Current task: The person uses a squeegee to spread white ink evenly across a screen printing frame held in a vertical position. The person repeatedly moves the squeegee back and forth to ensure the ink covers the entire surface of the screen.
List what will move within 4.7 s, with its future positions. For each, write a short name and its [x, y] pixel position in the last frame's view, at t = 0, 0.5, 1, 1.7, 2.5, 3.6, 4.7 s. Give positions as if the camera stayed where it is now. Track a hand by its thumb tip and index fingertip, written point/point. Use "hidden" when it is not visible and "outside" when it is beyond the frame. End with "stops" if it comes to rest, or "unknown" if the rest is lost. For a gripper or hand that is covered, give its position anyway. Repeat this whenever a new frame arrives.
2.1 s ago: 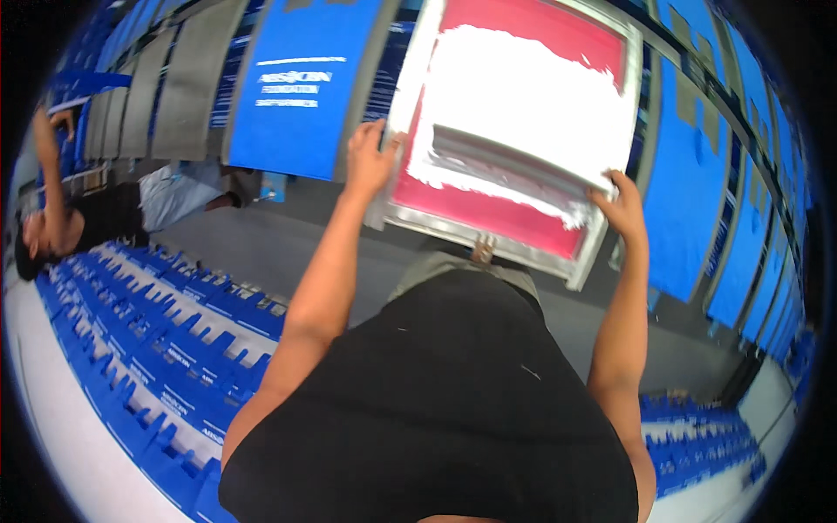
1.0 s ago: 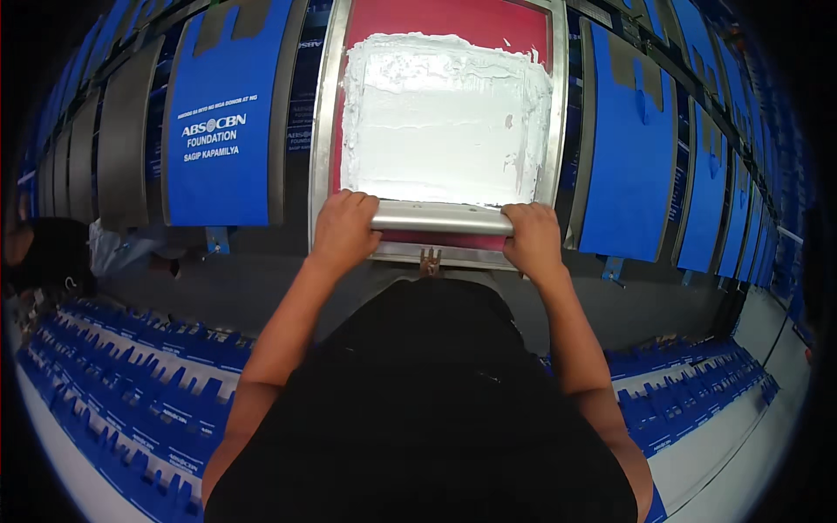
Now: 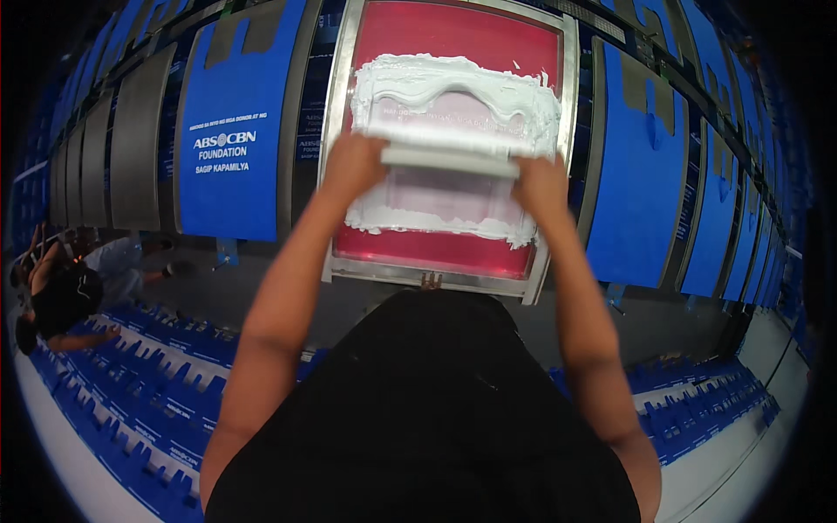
metal screen printing frame with red mesh: [450, 137] [450, 137] [450, 137] [450, 137] [447, 138] [461, 146] [635, 200]
metal-handled squeegee: [449, 160] [448, 205] [443, 241] [448, 184] [442, 63] [457, 185] [639, 222]
left hand: [380, 167]/[385, 150] [376, 203]/[384, 186] [371, 231]/[382, 215] [375, 186]/[382, 166] [433, 293]/[430, 305] [348, 221]/[339, 221] [558, 230]/[544, 213]
right hand: [524, 181]/[514, 163] [522, 211]/[510, 190] [517, 251]/[506, 228] [522, 204]/[511, 183] [512, 77]/[497, 53] [526, 207]/[530, 189] [678, 243]/[678, 230]

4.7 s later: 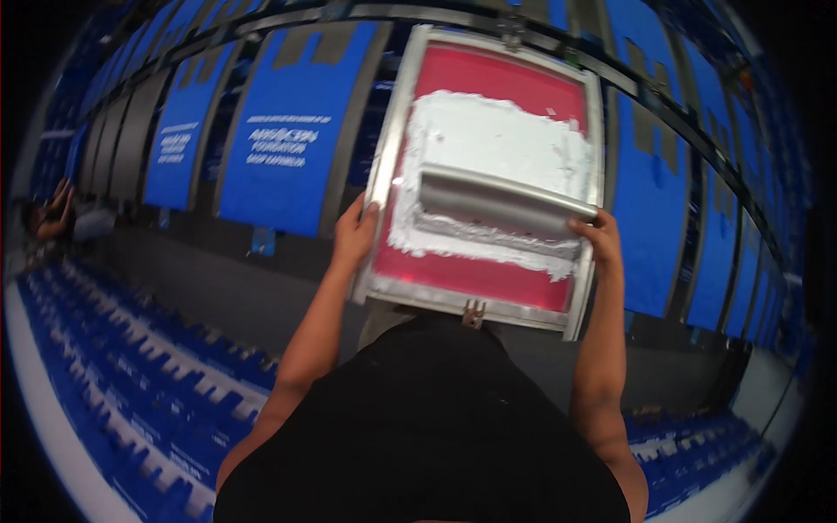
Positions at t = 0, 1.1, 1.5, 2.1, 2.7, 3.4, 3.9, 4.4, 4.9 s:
metal screen printing frame with red mesh: [489, 174] [475, 186] [453, 168] [474, 176] [459, 173] [461, 166] stops
metal-handled squeegee: [507, 203] [499, 214] [461, 204] [482, 193] [470, 200] [476, 145] [443, 266] [465, 145] [455, 188]
left hand: [374, 205]/[370, 193] [360, 210]/[354, 198] [314, 208]/[312, 194] [330, 192]/[324, 179] [338, 194]/[326, 178] [398, 137]/[407, 117] [374, 262]/[381, 244] [403, 134]/[404, 118] [384, 186]/[393, 167]
right hand: [570, 224]/[573, 210] [573, 232]/[578, 215] [539, 230]/[543, 211] [553, 227]/[559, 209] [540, 227]/[546, 211] [548, 177]/[542, 161] [516, 293]/[508, 272] [535, 172]/[528, 150] [526, 219]/[517, 197]

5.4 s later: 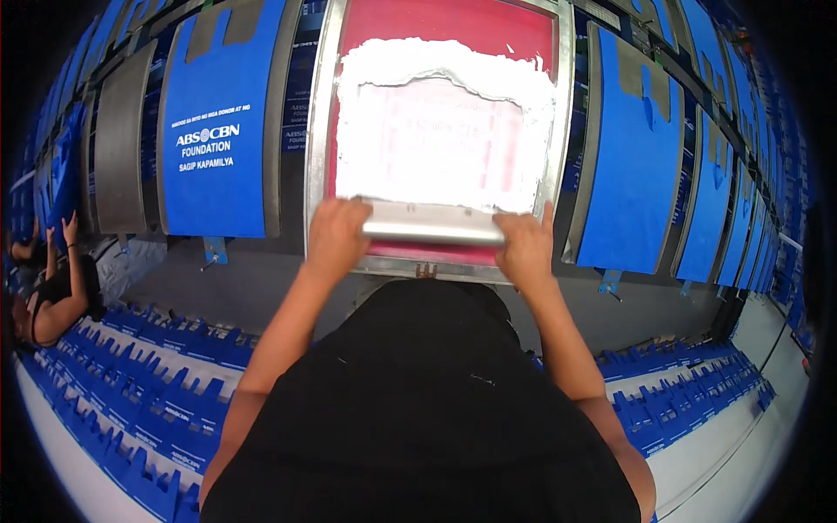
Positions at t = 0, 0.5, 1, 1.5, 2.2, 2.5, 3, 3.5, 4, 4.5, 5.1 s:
metal screen printing frame with red mesh: [442, 124] [442, 124] [438, 124] [444, 129] [439, 126] [470, 134] [620, 182] [616, 177] [620, 182] [632, 179] [632, 179]
metal-handled squeegee: [432, 225] [440, 48] [430, 44] [434, 215] [433, 159] [473, 178] [628, 215] [626, 196] [624, 210] [647, 199] [630, 259]
left hand: [363, 219]/[371, 202] [372, 53]/[359, 28] [430, 287]/[428, 296] [438, 289]/[435, 304] [298, 186]/[289, 182] [309, 199]/[316, 194] [539, 217]/[525, 205] [537, 194]/[520, 185] [559, 205]/[540, 189] [612, 191]/[618, 179] [597, 262]/[602, 252]
right hand: [512, 229]/[499, 211] [531, 67]/[510, 44] [504, 48]/[484, 27] [493, 227]/[473, 203] [505, 173]/[510, 163] [550, 188]/[552, 176] [671, 234]/[671, 222] [668, 215]/[665, 201] [667, 227]/[667, 216] [675, 212]/[672, 201] [658, 268]/[655, 255]

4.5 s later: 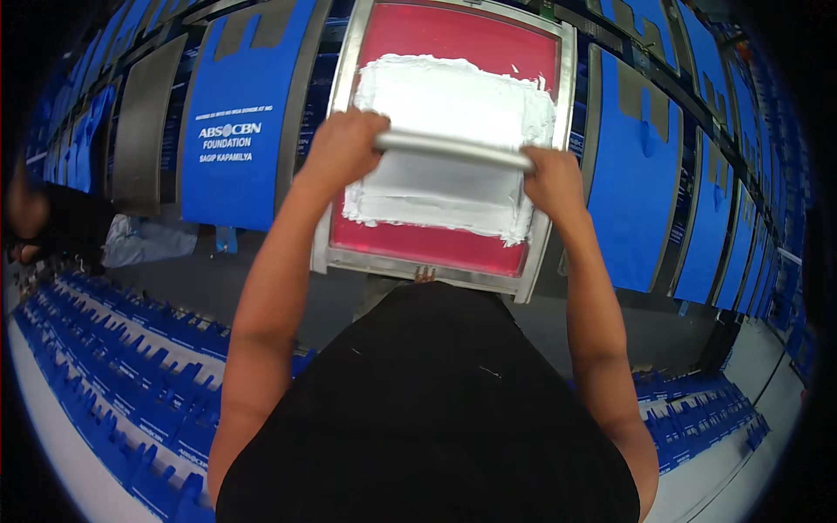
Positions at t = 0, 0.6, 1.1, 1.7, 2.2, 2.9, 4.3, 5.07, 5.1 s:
metal-handled squeegee: [454, 154] [441, 237] [452, 133] [453, 128] [447, 163] [460, 104] [452, 63] [454, 189] [454, 181]
left hand: [375, 149]/[381, 133] [379, 239]/[378, 225] [389, 135]/[387, 125] [392, 131]/[392, 116] [379, 165]/[387, 149] [403, 108]/[396, 92] [434, 293]/[429, 309] [396, 245]/[384, 252] [374, 228]/[364, 233]
right hand: [532, 173]/[522, 157] [510, 254]/[503, 236] [522, 155]/[513, 140] [522, 154]/[513, 137] [517, 186]/[508, 170] [529, 132]/[517, 112] [509, 77]/[494, 54] [522, 223]/[529, 205] [523, 215]/[529, 198]

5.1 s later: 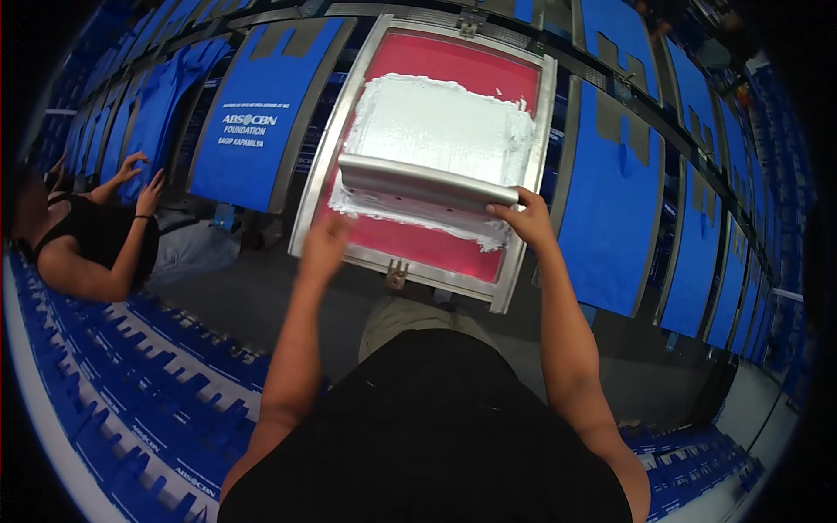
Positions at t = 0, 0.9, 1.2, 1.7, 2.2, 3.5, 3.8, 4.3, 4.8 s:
metal screen printing frame with red mesh: [432, 154] [590, 212] [594, 223] [596, 229] [603, 228] [604, 216] stops
metal-handled squeegee: [426, 184] [591, 244] [599, 239] [593, 242] [597, 254] [587, 306] [607, 200] [598, 221] [595, 256]
left hand: [351, 222]/[343, 231] [490, 232]/[480, 220] [497, 228]/[484, 216] [497, 226]/[483, 217] [518, 235]/[501, 216] [543, 302]/[554, 289] [568, 192]/[566, 185] [556, 219]/[560, 208] [553, 246]/[561, 234]
right hand: [489, 214]/[496, 202] [638, 263]/[639, 250] [645, 261]/[644, 248] [639, 263]/[639, 249] [642, 273]/[643, 260] [624, 314]/[622, 298] [642, 227]/[635, 213] [634, 249]/[628, 234] [631, 278]/[626, 259]

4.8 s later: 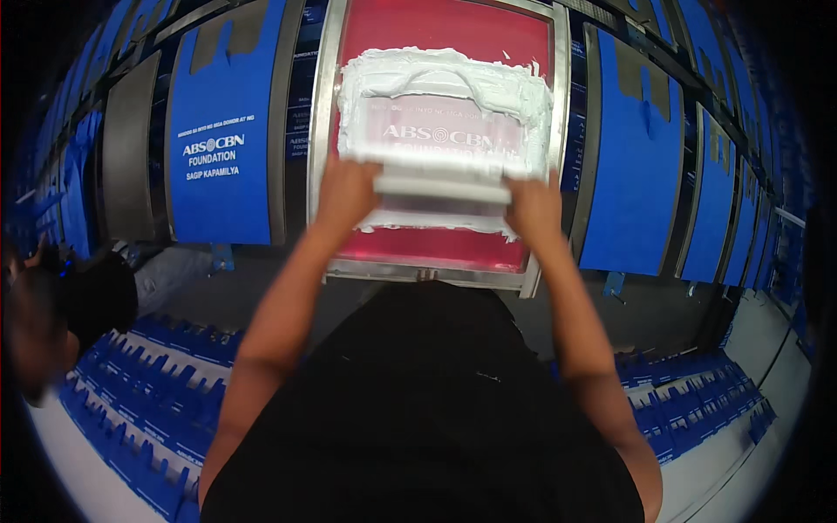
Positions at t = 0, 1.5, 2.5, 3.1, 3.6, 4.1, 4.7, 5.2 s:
metal screen printing frame with red mesh: [441, 133] [441, 133] [439, 131] [442, 147] [441, 151] [434, 151] [442, 138] [442, 138]
metal-handled squeegee: [442, 187] [444, 70] [436, 226] [442, 168] [448, 160] [453, 175] [432, 223] [440, 125]
left hand: [371, 189]/[379, 173] [378, 73]/[359, 38] [434, 286]/[431, 302] [347, 224]/[336, 227] [308, 191]/[306, 179] [309, 195]/[307, 181] [359, 221]/[359, 198] [372, 142]/[379, 117]
right hand: [517, 206]/[506, 180] [533, 85]/[514, 66] [489, 242]/[476, 229] [525, 198]/[525, 181] [529, 184]/[530, 165] [531, 194]/[533, 174] [523, 241]/[515, 220] [516, 144]/[506, 128]

